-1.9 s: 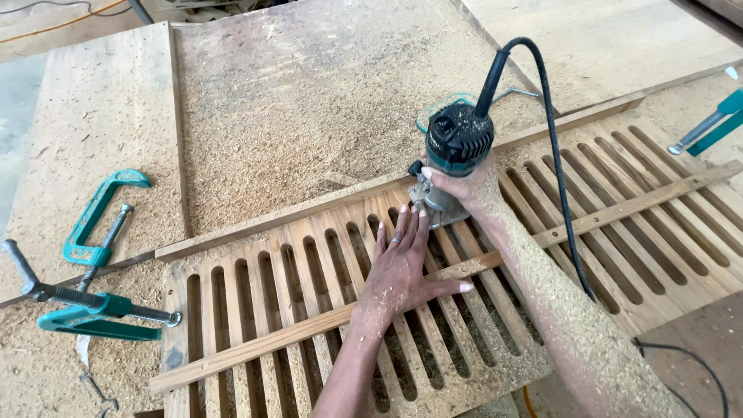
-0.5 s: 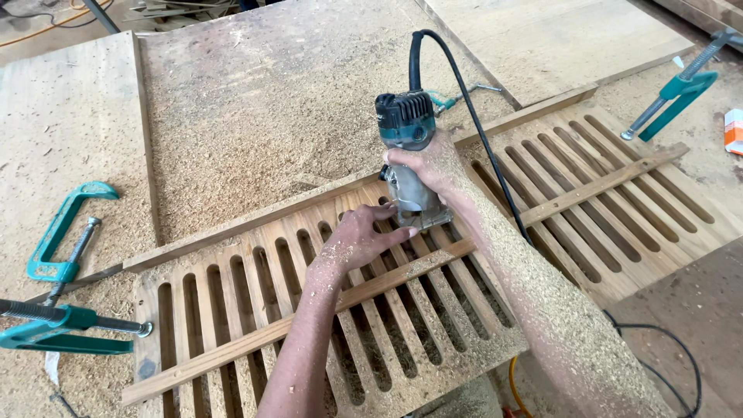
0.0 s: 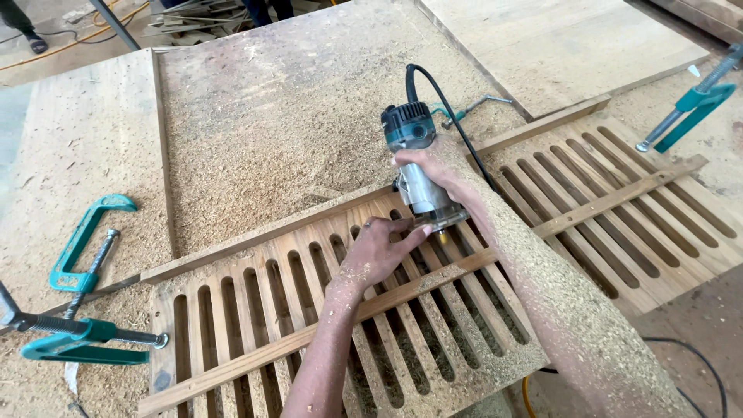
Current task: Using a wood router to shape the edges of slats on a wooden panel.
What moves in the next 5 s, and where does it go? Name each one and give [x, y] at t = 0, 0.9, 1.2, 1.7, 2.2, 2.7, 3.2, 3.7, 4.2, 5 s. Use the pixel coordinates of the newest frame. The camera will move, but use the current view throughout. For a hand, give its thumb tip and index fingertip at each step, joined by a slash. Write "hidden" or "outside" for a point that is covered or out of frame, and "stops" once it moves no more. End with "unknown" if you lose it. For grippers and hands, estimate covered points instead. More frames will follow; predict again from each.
teal and black corded trim router: [418, 165] [436, 157] [443, 159] [452, 166] [457, 171] [454, 164] [453, 164] [455, 165] [454, 165] [444, 160]
left hand: [435, 231]/[416, 225] [455, 227]/[430, 212] [452, 232]/[428, 211] [448, 244]/[429, 214] [444, 246]/[426, 211] [435, 238]/[419, 202] [397, 213]/[402, 196] [416, 187]/[421, 179] [415, 187]/[432, 166] [428, 224]/[410, 189]
right hand: [378, 164]/[392, 159] [404, 156]/[417, 141] [410, 162]/[423, 145] [423, 183]/[437, 149] [412, 184]/[438, 153] [418, 181]/[431, 156] [419, 176]/[423, 160] [422, 178]/[425, 160] [428, 179]/[434, 149] [419, 171]/[423, 151]

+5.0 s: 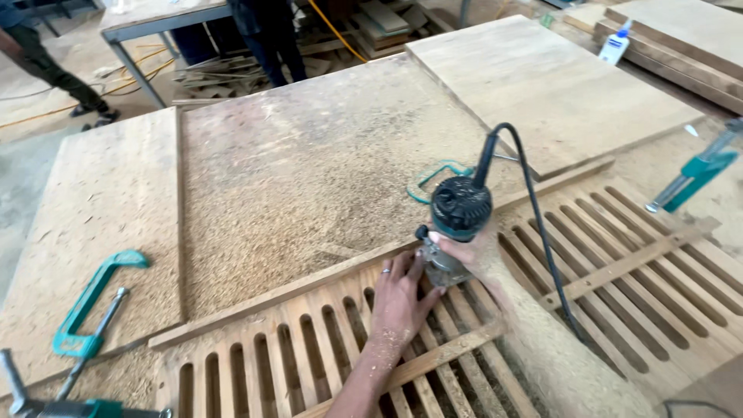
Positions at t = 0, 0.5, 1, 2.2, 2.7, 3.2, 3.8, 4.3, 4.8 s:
teal and black corded trim router: [456, 225] [451, 224] [464, 222] [471, 243] [471, 242] [466, 237] [474, 249] [488, 253] [483, 255]
left hand: [442, 289]/[423, 253] [446, 288]/[423, 252] [450, 291]/[430, 256] [494, 358]/[440, 262] [493, 359]/[437, 293] [498, 372]/[503, 317] [496, 360]/[438, 269] [490, 363]/[441, 279] [496, 357]/[443, 273]
right hand: [432, 236]/[436, 216] [424, 254]/[442, 218] [441, 259]/[456, 219] [446, 284]/[464, 235] [444, 283]/[460, 237] [445, 277]/[452, 245] [448, 295]/[465, 242] [459, 302]/[475, 250] [454, 300]/[472, 252]

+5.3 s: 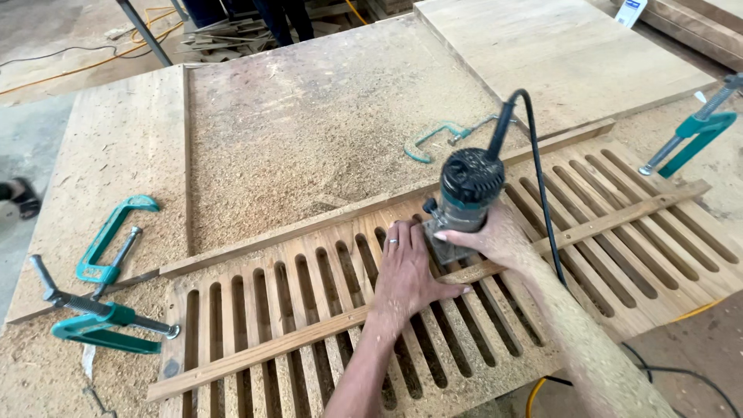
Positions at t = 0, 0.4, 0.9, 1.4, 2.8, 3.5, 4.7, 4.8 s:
teal and black corded trim router: [466, 199] [461, 193] [473, 206] [479, 203] [477, 201] [465, 183] [474, 228] [471, 225]
left hand: [467, 293]/[427, 231] [485, 306]/[484, 259] [462, 300]/[427, 225] [463, 292]/[429, 228] [463, 295]/[422, 227] [463, 295]/[416, 224] [463, 214]/[481, 199] [442, 212]/[456, 198]
right hand: [433, 238]/[457, 196] [424, 234]/[448, 192] [440, 247]/[461, 206] [445, 249]/[462, 211] [441, 250]/[444, 215] [424, 231]/[437, 193] [373, 247]/[372, 221] [324, 253]/[321, 228]

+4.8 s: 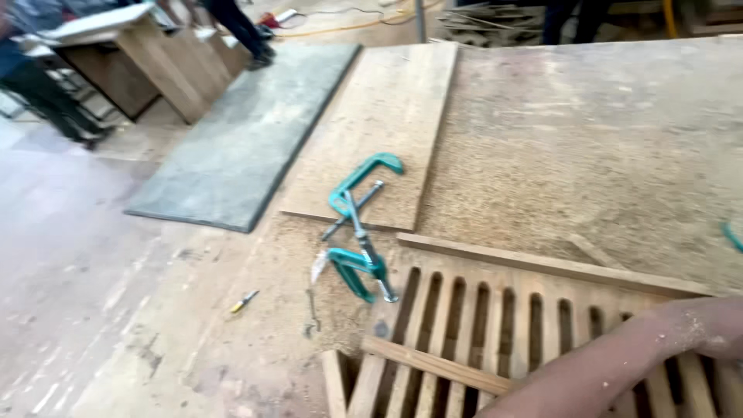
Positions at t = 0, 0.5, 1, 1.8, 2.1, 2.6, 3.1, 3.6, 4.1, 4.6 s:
left hand: [715, 318]/outside [667, 344]/[679, 312] [722, 362]/[706, 303] outside outside outside outside outside/[732, 291] [697, 351]/[688, 300] [715, 353]/[705, 305]
right hand: [541, 290]/[547, 260] [487, 267]/[490, 239] [571, 282]/[578, 256] outside outside outside outside outside [733, 325]/outside [729, 295]/outside

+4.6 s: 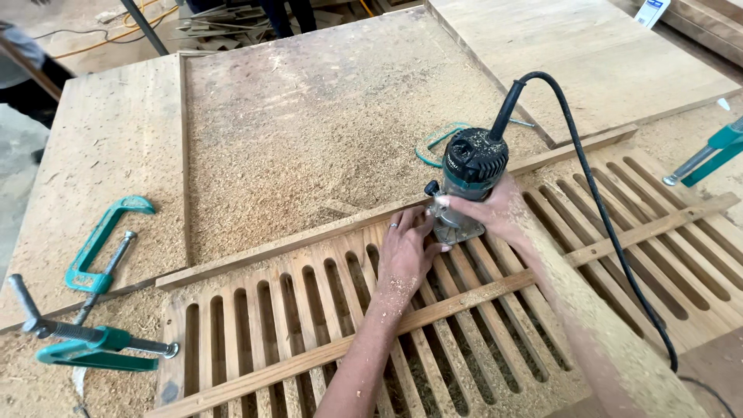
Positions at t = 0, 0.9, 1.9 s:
teal and black corded trim router: [468, 180] [497, 225] [477, 207]
left hand: [450, 249]/[436, 217] [464, 280]/[459, 255] [462, 282]/[447, 250]
right hand: [440, 205]/[456, 169] [459, 240]/[471, 211] [439, 210]/[460, 185]

